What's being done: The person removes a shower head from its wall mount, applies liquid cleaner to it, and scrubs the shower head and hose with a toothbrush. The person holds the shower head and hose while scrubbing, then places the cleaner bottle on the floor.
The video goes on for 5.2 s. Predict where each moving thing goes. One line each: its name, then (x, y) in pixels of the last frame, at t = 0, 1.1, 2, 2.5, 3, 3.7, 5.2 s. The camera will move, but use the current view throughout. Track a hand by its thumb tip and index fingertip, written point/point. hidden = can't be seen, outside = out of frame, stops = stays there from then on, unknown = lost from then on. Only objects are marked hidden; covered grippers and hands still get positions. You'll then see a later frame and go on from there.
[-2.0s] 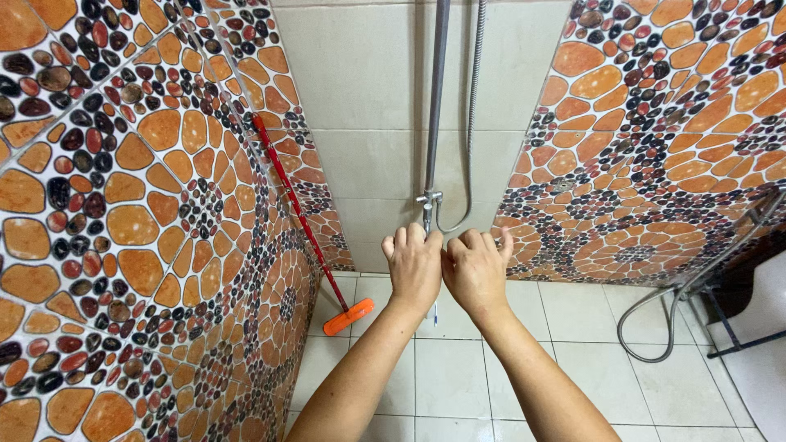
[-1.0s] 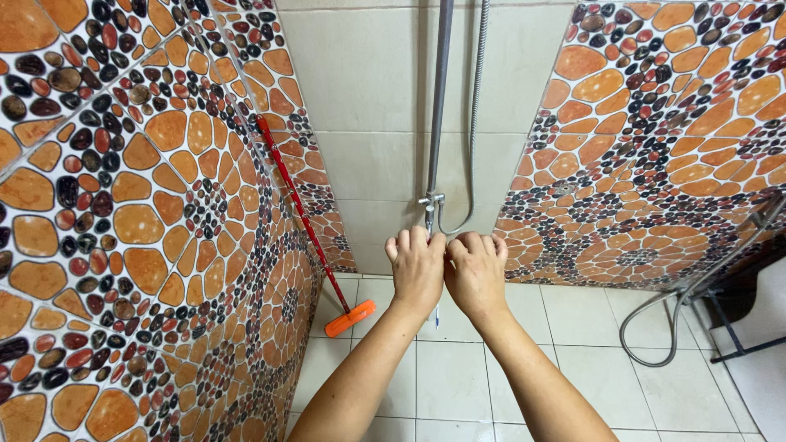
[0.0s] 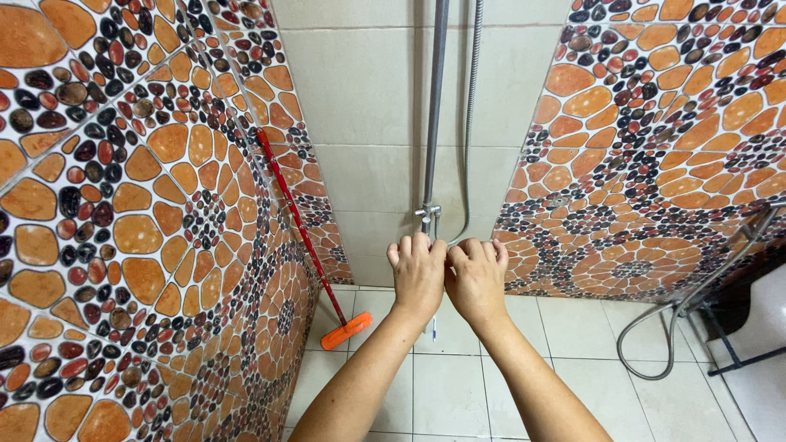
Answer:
left hand: (437, 259)/(441, 255) (467, 166)/(485, 126) outside outside outside outside outside
right hand: (448, 265)/(449, 258) (482, 163)/(491, 135) outside outside outside outside outside

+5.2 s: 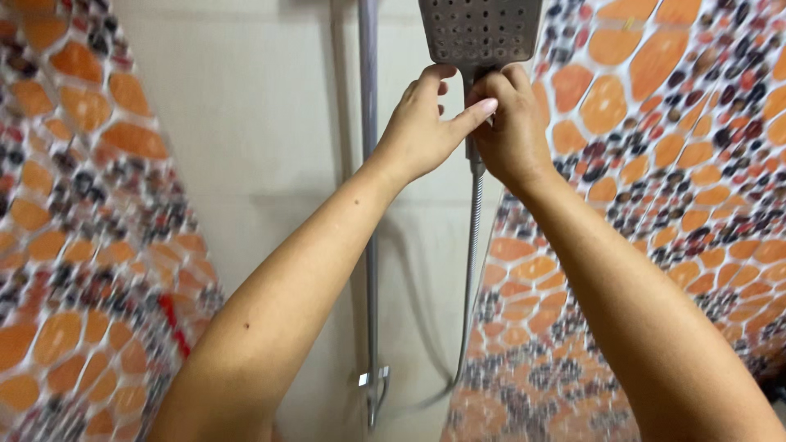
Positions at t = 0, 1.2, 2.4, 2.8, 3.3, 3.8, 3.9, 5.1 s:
square chrome shower head with hose: (480, 55) (372, 393) outside outside outside (364, 385) (365, 377) (364, 355)
chrome faucet handle: (372, 390) (372, 390) (372, 390) (372, 390) (365, 342) (373, 270) (375, 264) (369, 220)
left hand: (491, 109)/(449, 68) (384, 406)/(382, 422) outside outside outside (369, 394)/(372, 401) (370, 388)/(374, 394) (370, 362)/(376, 378)
right hand: (474, 111)/(477, 100) outside/(384, 439) outside (380, 439)/(388, 417) (354, 354)/(370, 334) (355, 291)/(370, 267) (358, 282)/(370, 258) (366, 297)/(358, 289)

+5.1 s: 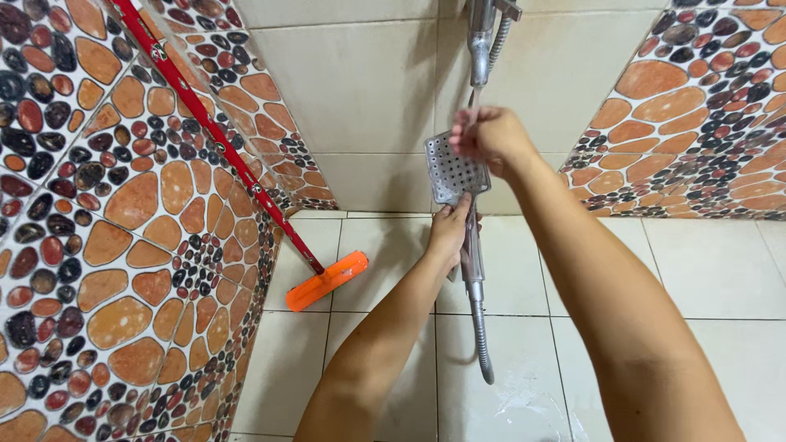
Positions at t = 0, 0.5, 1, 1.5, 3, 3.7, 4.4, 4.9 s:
square chrome shower head with hose: (462, 188) (464, 186) (455, 164) (470, 164) (454, 179) (455, 180) (450, 204) (455, 245)
chrome faucet handle: (481, 15) (481, 15) hidden hidden hidden (481, 43) hidden hidden
left hand: (468, 194)/(472, 209) (467, 186)/(477, 202) (476, 164)/(484, 182) (466, 154)/(476, 166) (476, 179)/(476, 182) (478, 181)/(475, 181) (469, 204)/(478, 201) (474, 279)/(477, 261)
right hand: (470, 125)/(460, 117) (458, 136)/(456, 133) (486, 161)/(485, 165) (473, 186)/(467, 187) (497, 148)/(495, 139) (488, 46)/(489, 49) (472, 218)/(480, 187) (482, 278)/(478, 252)

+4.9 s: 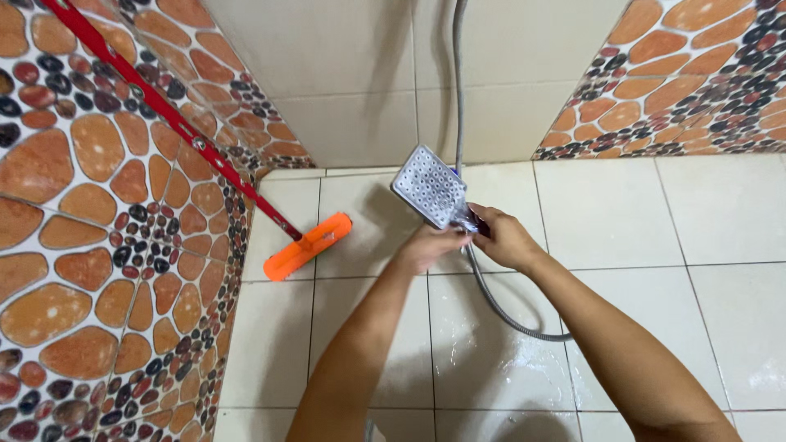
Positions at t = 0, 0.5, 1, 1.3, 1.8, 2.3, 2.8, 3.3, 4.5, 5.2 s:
square chrome shower head with hose: (441, 199) (428, 246) (431, 253) (436, 253) (414, 262) stops
white cleaner bottle with blue cap: (454, 176) (454, 176) (454, 176) (454, 176) (433, 203) (433, 197) (408, 249) (383, 252) (397, 262) (431, 266)
left hand: (466, 237)/(469, 216) (396, 249)/(395, 243) (407, 260)/(406, 255) (412, 262)/(411, 255) (410, 249)/(409, 242) (400, 213)/(398, 205) (423, 217)/(418, 196) (410, 212)/(407, 202) (432, 232)/(431, 220) (435, 247)/(433, 221)
right hand: (475, 236)/(469, 206) (470, 271)/(461, 246) (470, 272)/(461, 253) (474, 268)/(465, 255) (437, 245)/(471, 209) (456, 210)/(467, 191) (458, 261)/(457, 240) (442, 266)/(459, 234) (453, 276)/(468, 223) (482, 261)/(480, 250)

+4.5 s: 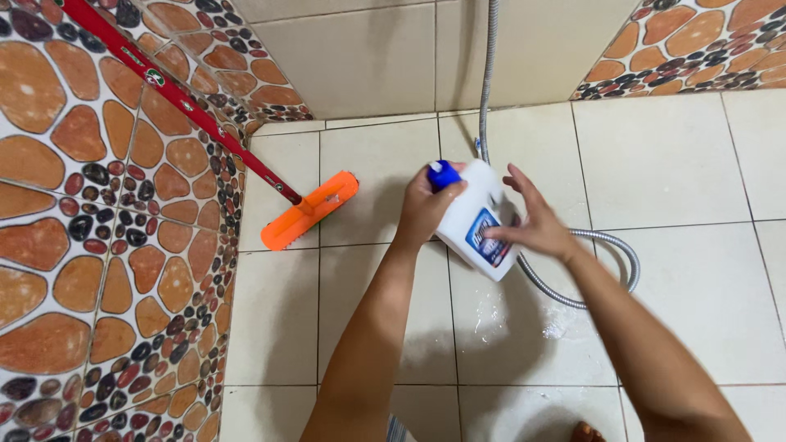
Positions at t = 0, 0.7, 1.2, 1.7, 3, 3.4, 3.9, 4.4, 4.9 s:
white cleaner bottle with blue cap: (474, 221) (525, 225) (561, 213) (552, 212) (565, 204) (588, 208) (573, 201) (563, 138) (549, 143)
left hand: (461, 185)/(459, 170) (463, 204)/(459, 173) (418, 218)/(412, 208) (414, 222)/(408, 212) (414, 231)/(410, 218) (414, 232)/(410, 219) (414, 227)/(411, 215) (416, 225)/(413, 213) (423, 230)/(419, 221)
right hand: (487, 239)/(506, 172) (522, 219)/(518, 206) (529, 209)/(540, 194) (516, 212)/(525, 202) (530, 207)/(524, 200) (551, 206)/(544, 203) (548, 208)/(546, 190) (574, 144)/(577, 133) (547, 174)/(566, 156)

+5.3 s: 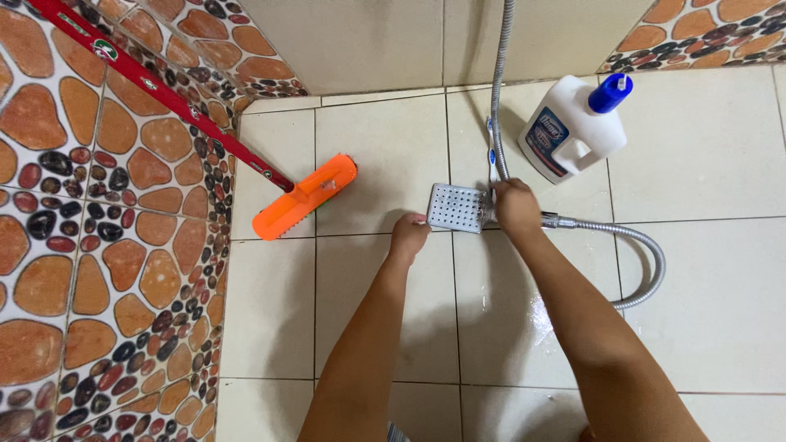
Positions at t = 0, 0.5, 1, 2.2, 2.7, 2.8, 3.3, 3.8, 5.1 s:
square chrome shower head with hose: (468, 210) (468, 210) (468, 210) (462, 161) (459, 161) (456, 162) (462, 165) stops
blue and white toothbrush: (493, 157) (482, 152) (497, 202) (475, 153) (475, 171) (472, 165) (462, 164) (459, 149) (469, 169)
left hand: (428, 229)/(425, 219) (434, 236)/(430, 230) (469, 239)/(467, 244) (473, 200)/(464, 197) (473, 204)/(463, 197) (472, 203)/(462, 195) (478, 207)/(466, 199) (478, 210)/(468, 198) (478, 203)/(468, 196)
right hand: (502, 194)/(497, 188) (497, 182)/(501, 168) (504, 228)/(513, 210) (500, 170)/(493, 152) (502, 172)/(500, 164) (498, 177)/(496, 166) (498, 171)/(494, 162) (488, 161)/(486, 151) (493, 180)/(491, 170)

